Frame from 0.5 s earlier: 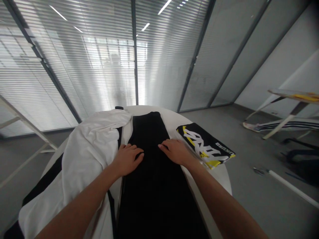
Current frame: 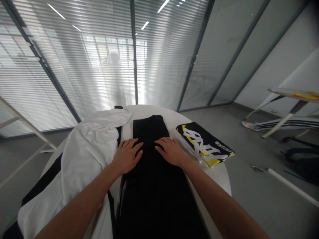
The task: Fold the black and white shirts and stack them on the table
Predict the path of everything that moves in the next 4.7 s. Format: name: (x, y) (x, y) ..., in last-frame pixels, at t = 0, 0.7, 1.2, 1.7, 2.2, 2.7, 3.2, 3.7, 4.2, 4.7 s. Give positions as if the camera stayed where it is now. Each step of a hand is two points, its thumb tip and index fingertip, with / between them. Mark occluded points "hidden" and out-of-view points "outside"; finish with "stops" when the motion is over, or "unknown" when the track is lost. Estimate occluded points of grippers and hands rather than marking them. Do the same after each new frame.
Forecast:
plain black shirt: (153, 179) (153, 183) (153, 185) (154, 186) (155, 189) (155, 188) (153, 184) (151, 190) stops
left hand: (142, 152)/(144, 144) (139, 149)/(140, 147) (134, 145)/(133, 139) (133, 144)/(131, 137) (138, 148)/(136, 148) (135, 146)/(135, 142) (132, 138)/(131, 134) (127, 145)/(131, 144) (138, 148)/(141, 140) (132, 144)/(131, 138)
right hand: (156, 147)/(155, 144) (158, 146)/(155, 145) (163, 143)/(162, 135) (165, 138)/(165, 132) (168, 141)/(167, 134) (168, 142)/(165, 137) (171, 134)/(170, 126) (171, 140)/(168, 139) (158, 145)/(154, 137) (162, 141)/(161, 136)

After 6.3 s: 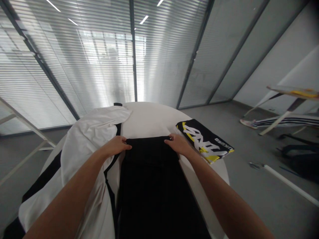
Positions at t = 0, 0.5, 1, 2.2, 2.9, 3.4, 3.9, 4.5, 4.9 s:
plain black shirt: (155, 187) (155, 187) (153, 183) (152, 185) (152, 186) (152, 187) (153, 186) (153, 174) (150, 158)
left hand: (132, 147)/(128, 147) (131, 144)/(129, 142) (130, 137)/(126, 134) (120, 133)/(124, 132) (139, 151)/(143, 143) (128, 141)/(124, 141) (128, 140)/(127, 140) (127, 132)/(124, 128) (125, 137)/(124, 133)
right hand: (166, 140)/(167, 138) (166, 139)/(169, 141) (167, 131)/(168, 133) (171, 133)/(167, 129) (159, 145)/(157, 140) (165, 141)/(162, 133) (165, 139)/(163, 139) (168, 130)/(167, 128) (172, 133)/(171, 130)

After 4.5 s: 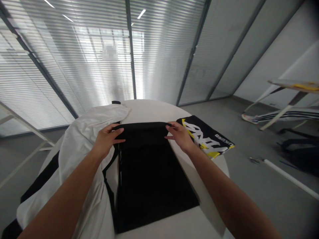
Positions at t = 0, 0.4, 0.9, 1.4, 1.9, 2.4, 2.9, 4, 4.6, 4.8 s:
plain black shirt: (151, 173) (148, 156) (148, 158) (149, 164) (149, 166) (150, 165) (150, 182) (148, 156) stops
left hand: (124, 130)/(122, 126) (123, 135)/(122, 131) (119, 144)/(122, 142) (122, 163)/(124, 161) (123, 167)/(125, 166) (116, 155)/(118, 154) unknown
right hand: (166, 127)/(166, 125) (170, 130)/(170, 127) (175, 136)/(172, 135) (178, 149)/(176, 151) (174, 150)/(172, 153) (178, 143)/(174, 143) (185, 169)/(174, 172) (160, 136)/(158, 128) (153, 147)/(153, 136) (155, 148)/(158, 137)

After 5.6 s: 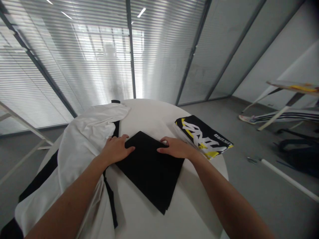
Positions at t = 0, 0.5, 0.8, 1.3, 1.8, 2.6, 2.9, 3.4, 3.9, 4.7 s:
plain black shirt: (150, 167) (151, 171) (151, 171) (150, 170) (161, 157) (206, 133) (205, 133) (201, 136) (206, 136) (206, 136)
white shirt: (80, 161) (80, 161) (80, 161) (80, 161) (80, 161) (80, 161) (80, 161) (80, 161) (80, 161) (89, 166)
left hand: (135, 147)/(128, 137) (135, 147)/(131, 147) (135, 146)/(130, 145) (132, 139)/(130, 137) (121, 139)/(122, 135) (120, 140)/(121, 135) (120, 140)/(121, 134) (120, 140)/(121, 134) (120, 140)/(121, 134) (94, 132)/(89, 129)
right hand: (158, 149)/(160, 141) (158, 151)/(156, 148) (156, 150)/(152, 148) (156, 156)/(151, 150) (163, 145)/(159, 140) (210, 125)/(208, 121) (208, 120)/(210, 111) (197, 125)/(195, 117) (148, 144)/(149, 134) (149, 143)/(151, 134)

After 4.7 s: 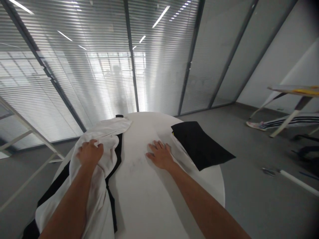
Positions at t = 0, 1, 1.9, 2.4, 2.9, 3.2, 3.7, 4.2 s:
white shirt: (95, 176) (90, 179) (87, 181) (91, 182) (107, 178) (118, 175) (126, 178) (128, 184)
left hand: (100, 145)/(96, 142) (87, 152)/(85, 147) (107, 148)/(110, 144) (104, 162)/(102, 156) unknown

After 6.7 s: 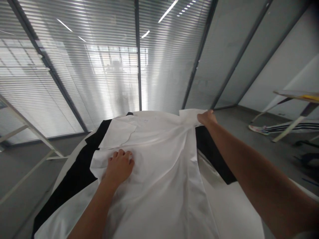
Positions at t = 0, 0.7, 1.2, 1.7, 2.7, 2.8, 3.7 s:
white shirt: (147, 174) (148, 178) (150, 173) (147, 171) (150, 181) (153, 186) (156, 183)
left hand: (132, 159)/(131, 155) (130, 158)/(131, 154) (125, 142)/(120, 141) unknown
right hand: (201, 114)/(208, 111) (147, 151)/(149, 141) (148, 151)/(150, 141) (149, 151)/(151, 142) (202, 226)/(205, 222) (215, 228)/(215, 223) (161, 153)/(161, 152)

